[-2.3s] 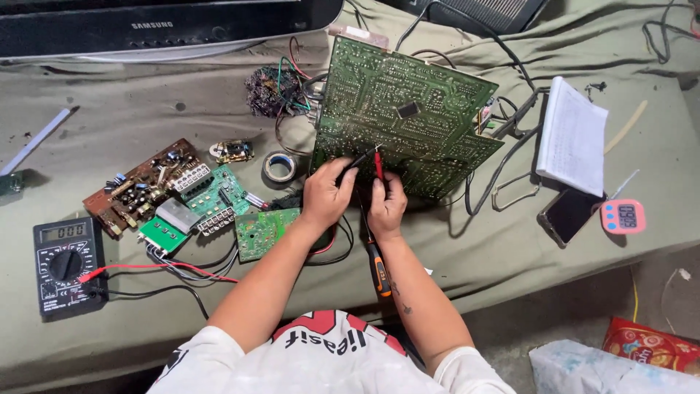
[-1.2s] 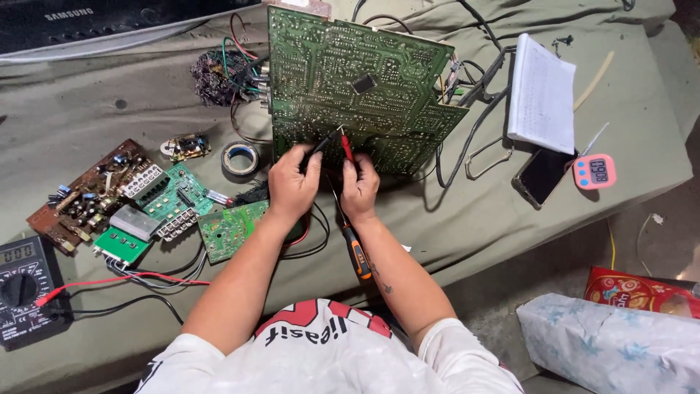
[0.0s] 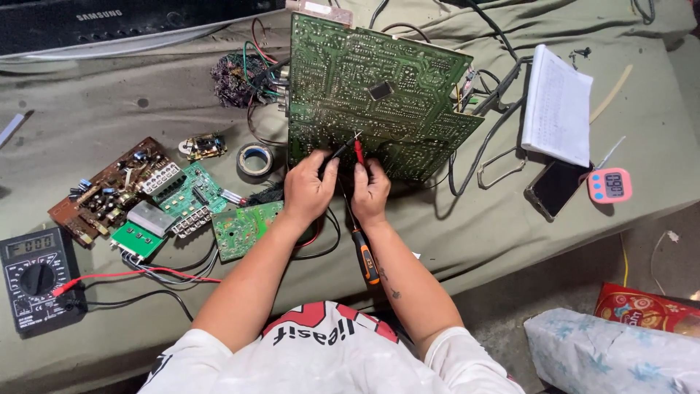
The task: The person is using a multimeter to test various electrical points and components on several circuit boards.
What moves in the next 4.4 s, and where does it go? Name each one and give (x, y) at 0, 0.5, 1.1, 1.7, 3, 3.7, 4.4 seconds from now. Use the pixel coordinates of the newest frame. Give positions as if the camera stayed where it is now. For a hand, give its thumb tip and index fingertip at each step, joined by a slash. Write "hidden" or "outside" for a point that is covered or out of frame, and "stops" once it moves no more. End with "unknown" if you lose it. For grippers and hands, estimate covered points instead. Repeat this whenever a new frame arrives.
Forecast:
left hand: (335, 159)/(333, 157) (335, 160)/(330, 165) (333, 160)/(333, 159) (323, 152)/(326, 153) (326, 157)/(328, 158) (328, 158)/(328, 159) (326, 158)/(326, 144)
right hand: (360, 165)/(358, 170) (361, 164)/(358, 169) (364, 166)/(358, 176) (357, 159)/(356, 150) (357, 162)/(355, 160) (356, 163)/(356, 160) (361, 169)/(368, 151)

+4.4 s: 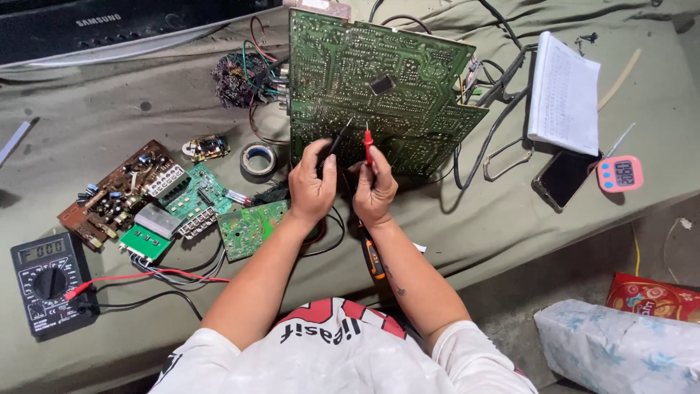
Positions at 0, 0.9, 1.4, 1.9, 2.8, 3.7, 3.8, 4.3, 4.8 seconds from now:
black multimeter probe: (334, 144) (334, 139) (329, 132) stops
red multimeter probe: (369, 147) (377, 152) (370, 148) (370, 145) (349, 130) stops
left hand: (328, 155)/(329, 141) (319, 159)/(335, 151) (319, 154)/(324, 132) (315, 147)/(317, 128) (312, 143)/(313, 128) (315, 143)/(318, 131) stops
right hand: (365, 165)/(371, 147) (365, 184)/(358, 155) (351, 185)/(348, 165) (354, 175)/(347, 159) (337, 160)/(329, 147) stops

